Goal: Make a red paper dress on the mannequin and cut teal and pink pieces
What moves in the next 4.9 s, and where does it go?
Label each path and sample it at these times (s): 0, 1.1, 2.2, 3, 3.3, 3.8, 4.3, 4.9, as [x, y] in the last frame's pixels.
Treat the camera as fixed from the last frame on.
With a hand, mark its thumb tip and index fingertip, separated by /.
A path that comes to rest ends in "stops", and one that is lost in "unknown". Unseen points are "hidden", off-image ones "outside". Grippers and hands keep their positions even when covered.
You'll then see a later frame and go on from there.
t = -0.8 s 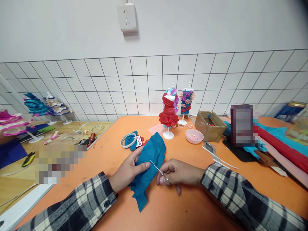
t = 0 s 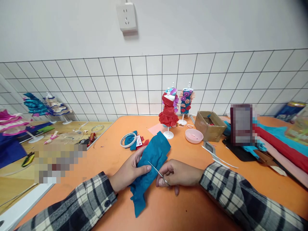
small silver scissors: [161, 175] [162, 174] [163, 177] [160, 182] stops
jagged teal sheet: [149, 168] [149, 172] [145, 184] [144, 191] [143, 195] [144, 188] [145, 191] [145, 192]
left hand: [153, 167]/[154, 147] [152, 168]/[150, 143] [151, 167]/[153, 170] [151, 174]/[151, 175] [153, 179]/[153, 181] [150, 166]/[153, 169] [153, 171]/[155, 176] [154, 173]/[155, 179]
right hand: [158, 186]/[160, 188] [160, 185]/[161, 188] [165, 189]/[158, 193] [163, 192]/[157, 199] [164, 193]/[160, 200] [161, 189]/[160, 190] [162, 191]/[159, 194] [161, 189]/[160, 195]

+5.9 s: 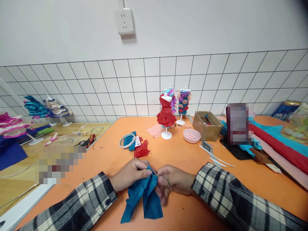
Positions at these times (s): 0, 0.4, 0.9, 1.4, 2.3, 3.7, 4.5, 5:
small silver scissors: [160, 177] [159, 178] [159, 179] [158, 179] [154, 180] [166, 152] [167, 158] [167, 162]
jagged teal sheet: [142, 191] [142, 191] [141, 191] [141, 192] [139, 195] [133, 163] [141, 157] [140, 159]
thin white tape roll: [127, 141] [127, 141] [127, 141] [127, 141] [127, 141] [127, 141] [128, 139] [136, 145]
left hand: [152, 174]/[152, 181] [152, 173]/[151, 181] [152, 173]/[151, 182] [153, 172]/[151, 181] [153, 173]/[152, 181] [135, 151]/[138, 142] [130, 145]/[132, 144] [138, 152]/[140, 152]
right hand: [160, 181]/[158, 191] [159, 186]/[156, 192] [158, 186]/[155, 191] [159, 185]/[155, 190] [158, 186]/[155, 191] [166, 174]/[168, 170] [142, 164]/[144, 154] [143, 160]/[144, 155]

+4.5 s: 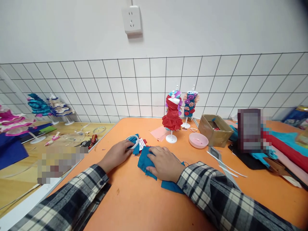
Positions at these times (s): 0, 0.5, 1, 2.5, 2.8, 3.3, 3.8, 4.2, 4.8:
small silver scissors: [181, 169] [182, 176] stops
jagged teal sheet: [146, 162] [145, 164] [144, 154] stops
squarish teal piece: [171, 185] [171, 185] [171, 185] [167, 187] [171, 193] stops
thin white tape roll: [132, 142] [141, 149] [140, 143] [138, 145] stops
short white tape strip: [228, 171] [228, 171] [228, 171] [228, 171] [229, 169] [176, 181] [176, 166] [179, 168] [177, 173]
left hand: [134, 148]/[136, 147] [142, 156]/[145, 156] [139, 154]/[144, 155] [161, 176]/[166, 172] [164, 178]/[169, 178] [171, 172]/[178, 188] [176, 175]/[179, 177] [182, 182]/[184, 187] [178, 184]/[180, 196]
right hand: [147, 170]/[148, 159] [148, 165]/[148, 159] [172, 156]/[171, 157] [233, 171]/[231, 169] [228, 166]/[229, 171] [181, 172]/[180, 176] [193, 172]/[187, 165] [181, 179]/[177, 177] [181, 181]/[183, 183]

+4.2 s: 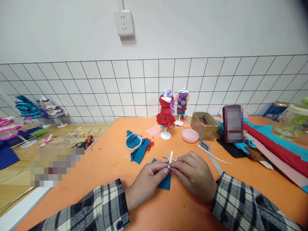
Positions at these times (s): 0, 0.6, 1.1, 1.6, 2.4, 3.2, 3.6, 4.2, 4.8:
short white tape strip: [171, 158] [169, 163] [168, 164] [167, 167] [168, 166] [169, 171] [167, 165] [170, 170] [168, 166]
left hand: [173, 170]/[176, 175] [170, 172]/[173, 183] [172, 172]/[172, 183] [171, 175]/[171, 186] [172, 170]/[173, 179] [169, 179]/[171, 190] [172, 173]/[172, 187] [169, 179]/[169, 193] [175, 174]/[175, 183]
right hand: [173, 168]/[170, 167] [173, 169]/[175, 172] [173, 169]/[170, 170] [172, 171]/[172, 173] [174, 171]/[169, 171] [173, 173]/[174, 177] [174, 172]/[173, 174] [178, 174]/[177, 178] [176, 171]/[172, 170]

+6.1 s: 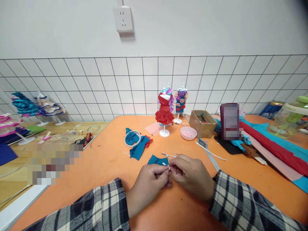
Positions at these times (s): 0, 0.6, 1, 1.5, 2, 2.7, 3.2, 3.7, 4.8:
short white tape strip: [167, 166] [169, 167] [167, 166] [172, 166] [171, 161] [178, 147] [202, 121] stops
left hand: [170, 174]/[171, 187] [168, 173]/[168, 186] [168, 175]/[167, 188] [167, 174]/[175, 178] [168, 169]/[171, 172] [158, 156]/[158, 160] [164, 160]/[163, 163] [166, 159]/[165, 162] [167, 160]/[168, 163]
right hand: [173, 165]/[171, 169] [173, 169]/[175, 175] [175, 171]/[173, 173] [175, 163]/[175, 165] [173, 158]/[174, 161] [184, 145]/[184, 147] [205, 115]/[206, 118] [207, 117]/[208, 120] [208, 118]/[204, 114]

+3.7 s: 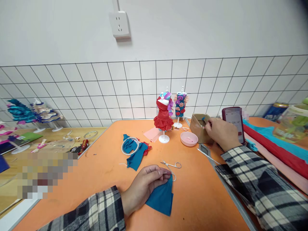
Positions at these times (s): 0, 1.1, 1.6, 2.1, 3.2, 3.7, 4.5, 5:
squarish teal piece: [162, 197] [162, 197] [162, 197] [162, 197] [162, 197] [162, 197] [162, 197] [156, 193]
left hand: [165, 172]/[165, 176] [167, 174]/[168, 177] [165, 172]/[167, 177] [165, 172]/[168, 177] [165, 172]/[166, 176] [158, 165]/[157, 173] [160, 170]/[159, 178] [168, 178]/[165, 184]
right hand: [209, 122]/[210, 125] [209, 123]/[205, 119] [212, 126]/[205, 120] [211, 127]/[205, 126] [204, 126]/[203, 126] unknown

